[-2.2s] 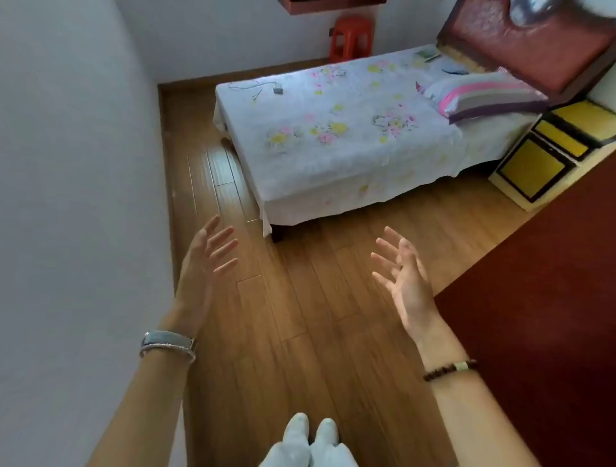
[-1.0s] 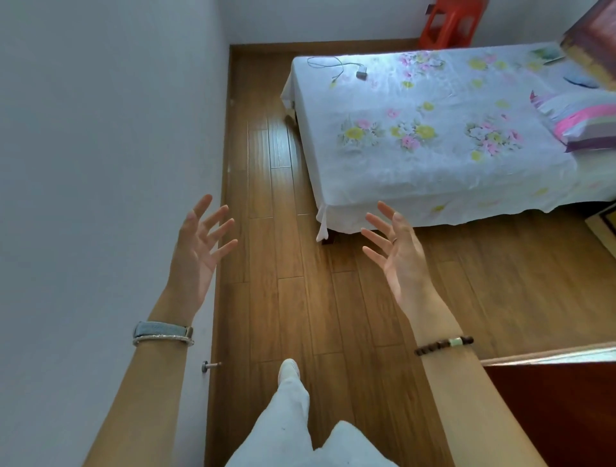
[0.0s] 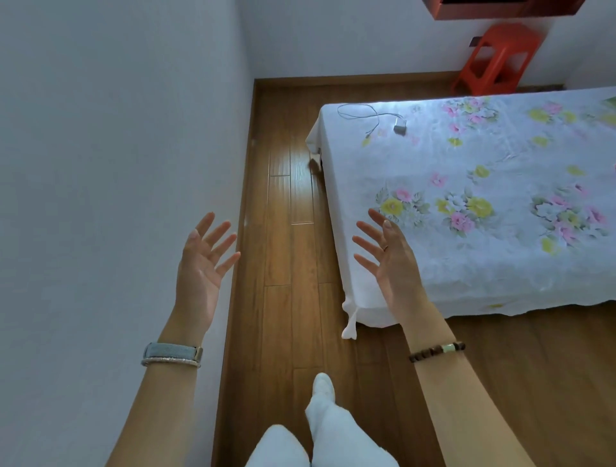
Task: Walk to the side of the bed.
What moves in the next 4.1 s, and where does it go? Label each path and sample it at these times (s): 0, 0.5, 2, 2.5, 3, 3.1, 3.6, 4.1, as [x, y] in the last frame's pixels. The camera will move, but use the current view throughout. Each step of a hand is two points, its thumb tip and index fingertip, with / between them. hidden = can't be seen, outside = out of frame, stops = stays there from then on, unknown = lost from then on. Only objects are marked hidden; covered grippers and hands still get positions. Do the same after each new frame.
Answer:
left hand: [198, 231]/[215, 212] [198, 132]/[212, 125] outside outside outside outside outside outside
right hand: [382, 221]/[366, 210] [352, 132]/[342, 128] outside outside outside outside outside outside

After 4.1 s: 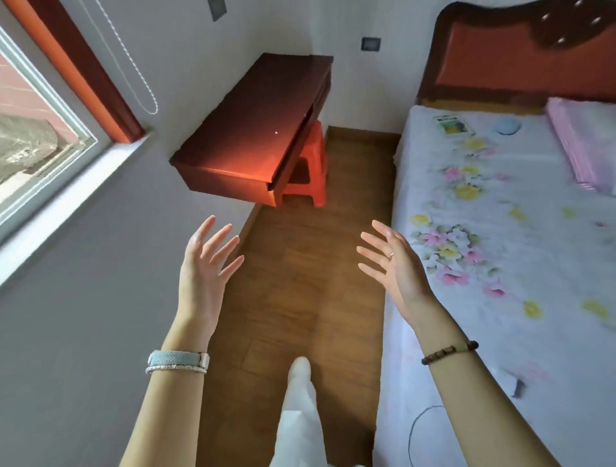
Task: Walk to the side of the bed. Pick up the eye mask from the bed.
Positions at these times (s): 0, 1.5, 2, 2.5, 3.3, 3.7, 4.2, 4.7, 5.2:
left hand: [200, 233]/[215, 215] [384, 26]/[392, 29] [413, 6]/[419, 12] outside [502, 13]/[506, 20] [509, 44]/[512, 48] [507, 84]/[509, 89] [501, 118]/[503, 120] [505, 118]/[504, 118]
right hand: [386, 231]/[371, 221] [490, 65]/[485, 62] [490, 56]/[490, 53] [507, 22]/[504, 22] [542, 45]/[540, 49] [536, 67]/[535, 71] [523, 97]/[523, 101] [507, 130]/[506, 134] [505, 129]/[504, 129]

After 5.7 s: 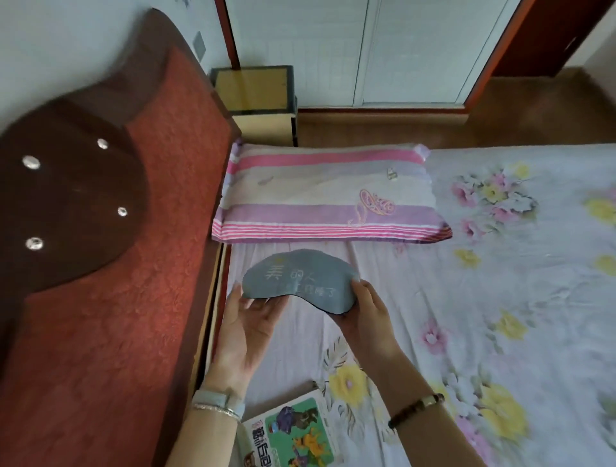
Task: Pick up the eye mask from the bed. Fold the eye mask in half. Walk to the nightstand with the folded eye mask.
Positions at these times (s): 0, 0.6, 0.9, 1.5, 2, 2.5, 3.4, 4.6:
light blue eye mask: [300, 278] [333, 332] [336, 366] [363, 430] [348, 415] [365, 442] outside hidden
left hand: [244, 281]/[263, 276] [286, 365]/[294, 319] [341, 382]/[336, 334] [359, 465]/[367, 439] outside/[290, 353] [334, 460]/[348, 422] outside unknown
right hand: [349, 283]/[336, 283] [434, 314]/[427, 292] [409, 384]/[388, 329] [361, 459]/[394, 368] [354, 433]/[411, 416] [365, 459]/[408, 407] outside unknown

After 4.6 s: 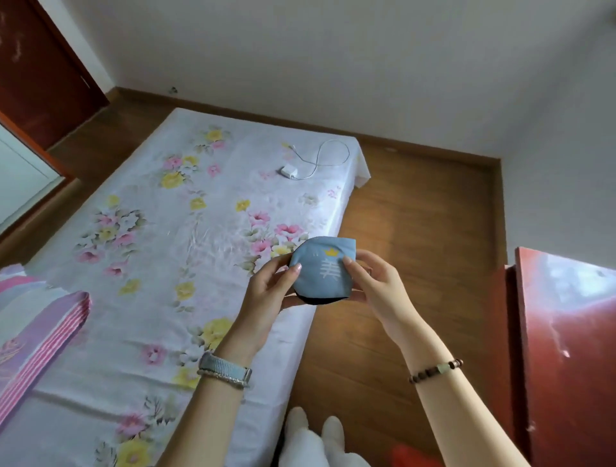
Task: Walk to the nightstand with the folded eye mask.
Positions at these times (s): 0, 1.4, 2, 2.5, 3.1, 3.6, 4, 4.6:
light blue eye mask: [322, 270] [458, 112] [490, 71] [479, 40] [457, 13] outside outside outside
left hand: [298, 263]/[304, 255] [442, 103]/[446, 104] [476, 63]/[476, 64] [466, 34]/[465, 36] [449, 6]/[446, 9] outside [396, 0]/[391, 2] outside
right hand: [343, 259]/[336, 256] [477, 108]/[471, 110] [506, 67]/[500, 69] [491, 37]/[488, 37] [467, 11]/[464, 12] outside outside outside

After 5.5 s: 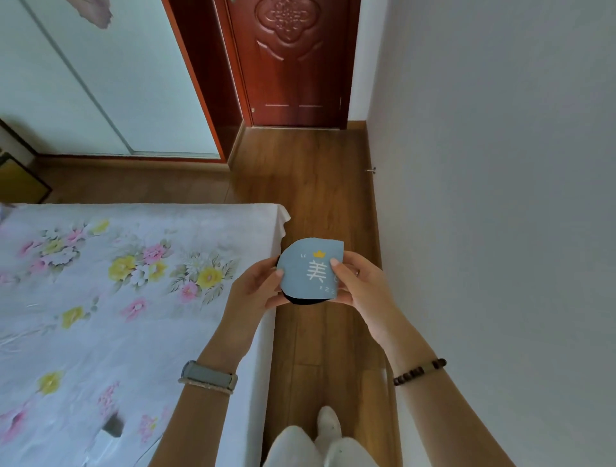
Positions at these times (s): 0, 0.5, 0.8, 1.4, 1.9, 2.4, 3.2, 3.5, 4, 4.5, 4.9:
light blue eye mask: [310, 271] [294, 182] [280, 136] [273, 87] [281, 55] [256, 43] [168, 26] [134, 30] [79, 29] [36, 38] outside
left hand: [280, 271]/[285, 258] [269, 183]/[274, 175] [259, 135]/[263, 132] [258, 82]/[260, 86] [268, 56]/[268, 58] [244, 46]/[244, 46] [156, 31]/[156, 32] [123, 35]/[122, 34] [68, 30]/[68, 32] [24, 38]/[23, 41] outside
right hand: [331, 263]/[329, 255] [312, 174]/[309, 173] [296, 127]/[295, 127] [287, 83]/[286, 82] [290, 46]/[288, 48] [264, 34]/[262, 38] [172, 17]/[170, 18] [136, 21]/[133, 25] [81, 22]/[78, 27] [37, 30]/[34, 36] outside

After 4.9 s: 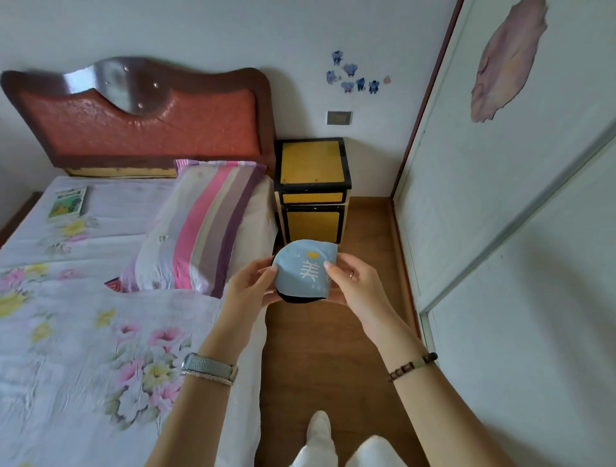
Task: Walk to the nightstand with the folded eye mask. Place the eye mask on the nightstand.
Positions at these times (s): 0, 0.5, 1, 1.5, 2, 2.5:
light blue eye mask: [304, 270] [309, 197] [312, 140] [298, 129] [284, 133] [282, 161]
left hand: [274, 268]/[281, 261] [286, 194]/[290, 193] [294, 139]/[296, 137] [281, 129]/[282, 129] [271, 133]/[271, 133] [271, 165]/[271, 165]
right hand: [326, 264]/[322, 255] [325, 191]/[326, 185] [325, 135]/[324, 131] [309, 121]/[309, 124] [294, 129]/[295, 131] [291, 155]/[289, 158]

